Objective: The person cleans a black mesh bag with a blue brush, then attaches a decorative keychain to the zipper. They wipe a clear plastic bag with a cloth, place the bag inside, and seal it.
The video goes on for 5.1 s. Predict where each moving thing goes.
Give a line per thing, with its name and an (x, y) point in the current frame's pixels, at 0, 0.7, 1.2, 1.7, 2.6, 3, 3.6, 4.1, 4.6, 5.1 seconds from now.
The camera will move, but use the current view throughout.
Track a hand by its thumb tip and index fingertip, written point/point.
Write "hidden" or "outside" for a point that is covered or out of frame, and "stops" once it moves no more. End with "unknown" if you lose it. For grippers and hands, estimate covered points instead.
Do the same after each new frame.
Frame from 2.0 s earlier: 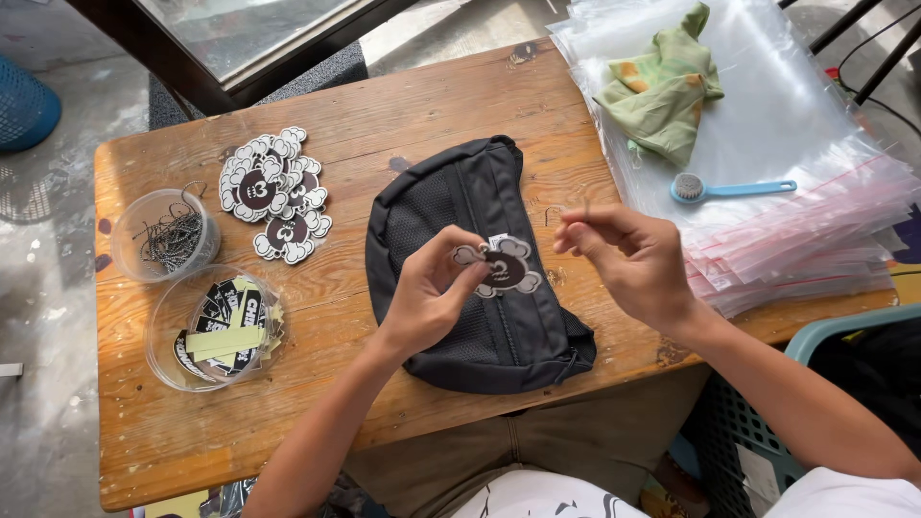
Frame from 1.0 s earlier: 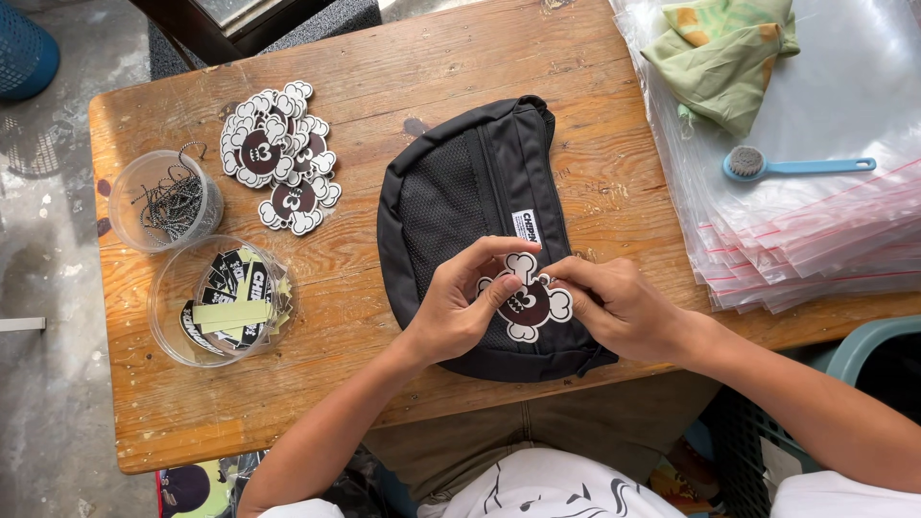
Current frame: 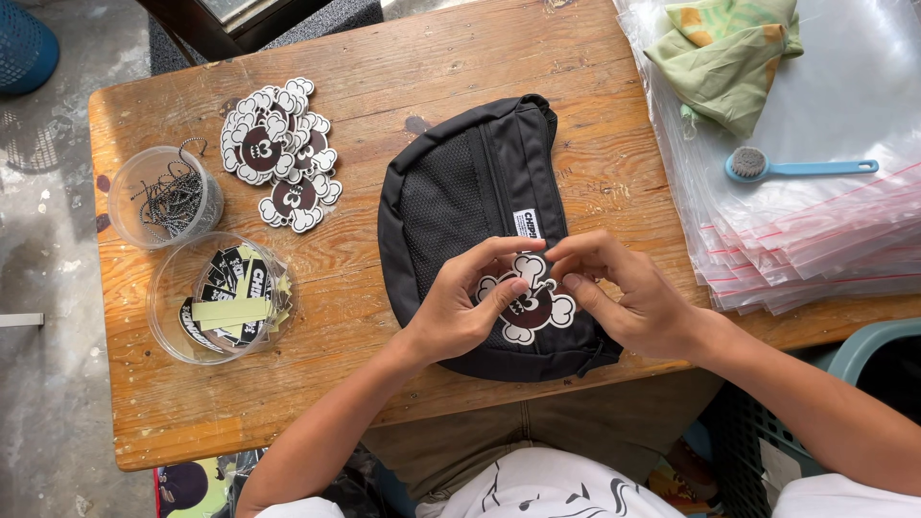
skull and crossbones keychain tag: (528, 302) (525, 310) (537, 310) (541, 316) (549, 323) (538, 307) (538, 303) (541, 302) (531, 298) (525, 296)
small metal ball chain: (547, 263) (560, 296) (566, 311) (563, 325) (590, 333) (595, 316) (593, 308) (590, 296) (601, 301) (597, 301)
left hand: (521, 278)/(538, 238) (526, 282)/(553, 257) (525, 299)/(558, 273) (559, 307)/(570, 301) (578, 335)/(582, 301) (591, 322)/(591, 311) (585, 309)/(590, 307) (580, 295)/(588, 295) (581, 299)/(596, 302) (572, 299)/(592, 301)
right hand: (570, 277)/(545, 255) (576, 290)/(567, 295) (584, 310)/(581, 310) (572, 333)/(582, 305) (601, 325)/(618, 326) (601, 310)/(613, 314) (597, 362)/(600, 343) (610, 324)/(603, 314) (622, 295)/(610, 292) (618, 295)/(607, 300)

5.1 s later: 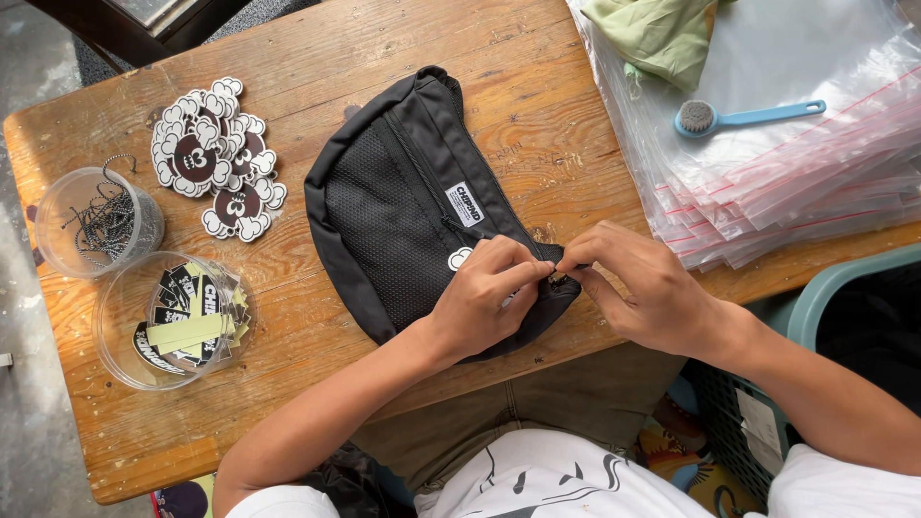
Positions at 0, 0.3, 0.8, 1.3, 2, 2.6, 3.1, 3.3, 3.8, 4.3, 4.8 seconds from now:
skull and crossbones keychain tag: (485, 278) (485, 275) (485, 274) (486, 278) (491, 283) (492, 283) (491, 282) (489, 285) (485, 287) (492, 292) (504, 281)
small metal ball chain: (555, 275) (555, 276) (556, 275) (554, 277) (549, 286) (552, 289) (555, 294) (557, 295) (532, 288) (531, 293) (543, 284)
left hand: (532, 275)/(552, 275) (533, 274)/(558, 274) (536, 276)/(554, 281) (540, 281)/(555, 284) (555, 287)/(556, 291) (548, 283)/(546, 283) (546, 273)/(555, 270) (532, 263)/(552, 262) (507, 253)/(547, 237) (515, 261)/(555, 232) (533, 287)/(549, 260)
right hand: (573, 267)/(562, 272) (571, 267)/(562, 275) (568, 268)/(557, 274) (569, 271)/(558, 276) (557, 275)/(544, 284) (562, 292)/(569, 288) (566, 304)/(578, 303) (575, 296)/(587, 302) (550, 293)/(547, 290) (518, 291)/(528, 280) (552, 276)/(550, 278)

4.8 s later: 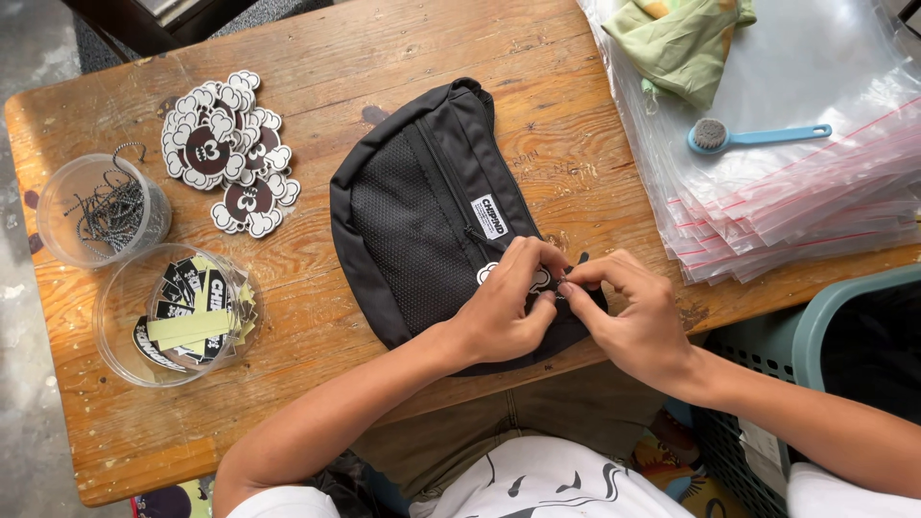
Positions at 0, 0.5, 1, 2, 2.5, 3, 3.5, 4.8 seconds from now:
small metal ball chain: (557, 292) (574, 286) (578, 285) (575, 289) stops
left hand: (546, 294)/(564, 268) (566, 288)/(569, 286) (560, 287)/(565, 287) (569, 288)/(570, 288) (568, 285)/(563, 287) (569, 287)/(568, 293) (566, 291)/(565, 291) (560, 285)/(567, 291)
right hand: (567, 284)/(564, 286) (584, 280)/(574, 277) (591, 273)/(601, 254) (583, 282)/(585, 260) (579, 288)/(583, 266) (583, 284)/(582, 270) (579, 281)/(578, 265) (583, 284)/(583, 293)

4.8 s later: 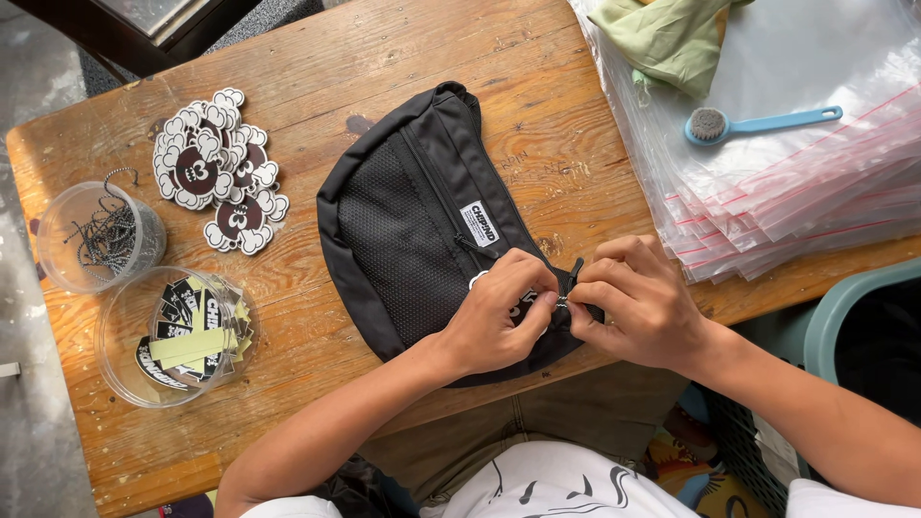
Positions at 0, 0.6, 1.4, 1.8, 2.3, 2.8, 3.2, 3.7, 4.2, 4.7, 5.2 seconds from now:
left hand: (552, 293)/(560, 299) (547, 288)/(546, 299) (555, 291)/(558, 295) (554, 294)/(555, 301) (551, 293)/(550, 304) (552, 293)/(548, 300) (554, 297)/(551, 300) (551, 295)/(550, 304) (549, 297)/(542, 311) (547, 299)/(538, 315) (553, 303)/(551, 307)
right hand: (575, 291)/(575, 301) (576, 285)/(577, 294) (572, 287)/(570, 305) (571, 287)/(570, 306) (562, 294)/(562, 301) (567, 294)/(565, 304) (568, 296)/(573, 304) (570, 295)/(568, 299) (565, 297)/(565, 304) (576, 296)/(575, 305) (582, 281)/(586, 282)

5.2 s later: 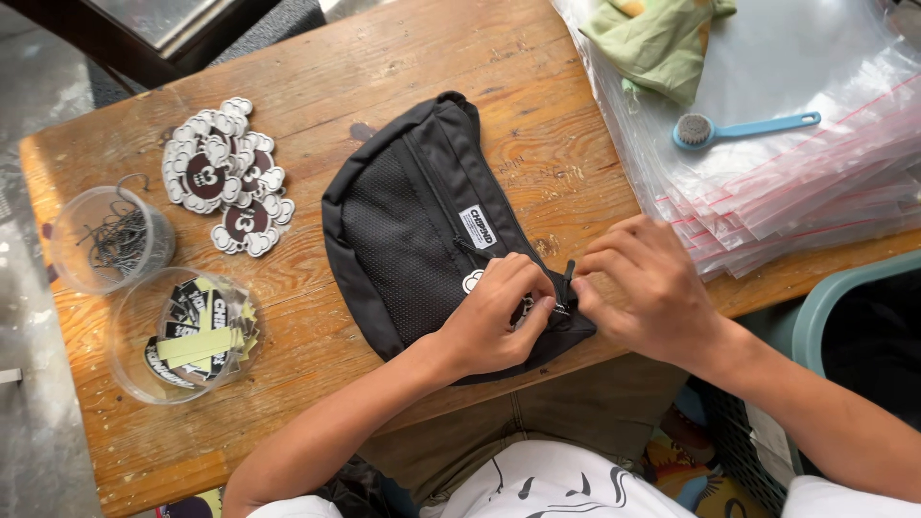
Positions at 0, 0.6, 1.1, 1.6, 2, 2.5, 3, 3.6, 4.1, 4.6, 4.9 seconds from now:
black mesh bag: (439, 237) (443, 242) (473, 269) (625, 321) (728, 424) outside (871, 409) stops
skull and crossbones keychain tag: (507, 302) (495, 315) (491, 344) (578, 397) (605, 420) outside (856, 386) stops
small metal ball chain: (558, 308) (542, 314) (523, 372) (567, 441) (536, 451) (862, 381) (831, 372) (831, 372) (831, 372) (831, 372) hidden
blue brush: (740, 128) (740, 128) (740, 128) (740, 128) (740, 128) (740, 128) (740, 128) (710, 132) (793, 69) (748, 97) (725, 100)
green cloth: (655, 39) (655, 39) (655, 39) (655, 39) (655, 39) (655, 39) (655, 39) (655, 39) (655, 39) (528, 111) (456, 159)
clear plastic zip bag: hidden hidden hidden hidden hidden hidden hidden (742, 83) (755, 91) (596, 175) (501, 201)
left hand: (550, 299)/(549, 303) (525, 414)/(531, 353) (478, 421)/(480, 389) (544, 417)/(520, 441) (505, 411)/(515, 390) outside/(888, 357) (879, 344)/(911, 324) (695, 187)/(721, 169) (712, 159)/(712, 167) (480, 255)/(482, 256) (399, 302)/(387, 306)
right hand: (578, 277)/(582, 279) (438, 152)/(413, 88) (531, 133)/(548, 138) (778, 283)/(789, 315) outside outside outside (727, 135)/(725, 110) (814, 80)/(821, 76) (762, 102)/(772, 109) (558, 170)/(578, 141)

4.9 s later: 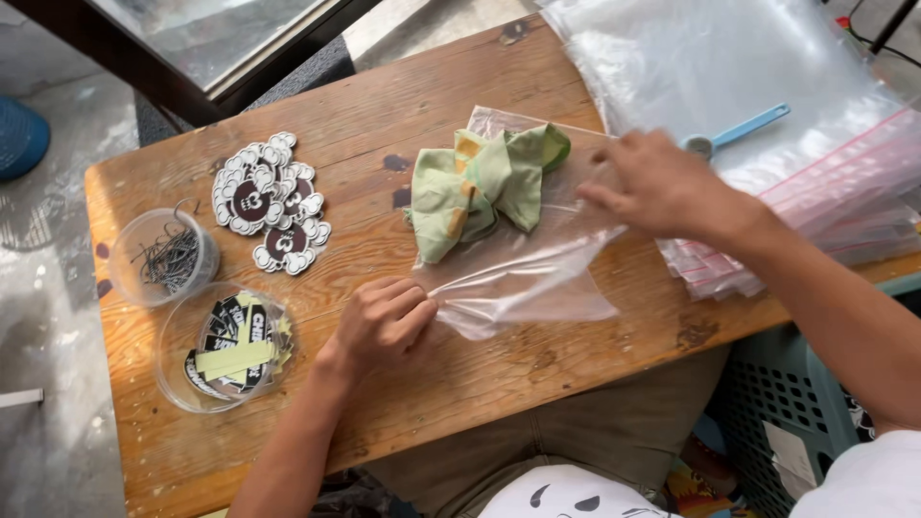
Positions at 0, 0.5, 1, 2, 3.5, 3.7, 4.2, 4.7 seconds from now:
blue brush: (731, 134) (731, 134) (731, 134) (731, 134) (767, 94) (737, 104) stops
green cloth: (482, 187) (424, 184) (423, 201) (443, 260) (478, 230) (459, 233) (511, 121) (497, 67)
clear plastic zip bag: (525, 223) (499, 231) stops
left hand: (433, 314)/(421, 318) (435, 352)/(438, 334) (394, 244)/(366, 192) (455, 334)/(384, 230) (460, 321)/(448, 237) (458, 323)/(417, 227) (453, 328)/(423, 232) (454, 329)/(407, 230)
right hand: (579, 195)/(595, 170) (489, 146)/(493, 127) (425, 247)/(399, 225) (434, 286)/(409, 266) (677, 120)/(690, 78) (477, 253)/(465, 217) (463, 149)/(472, 130) (488, 77)/(486, 55)

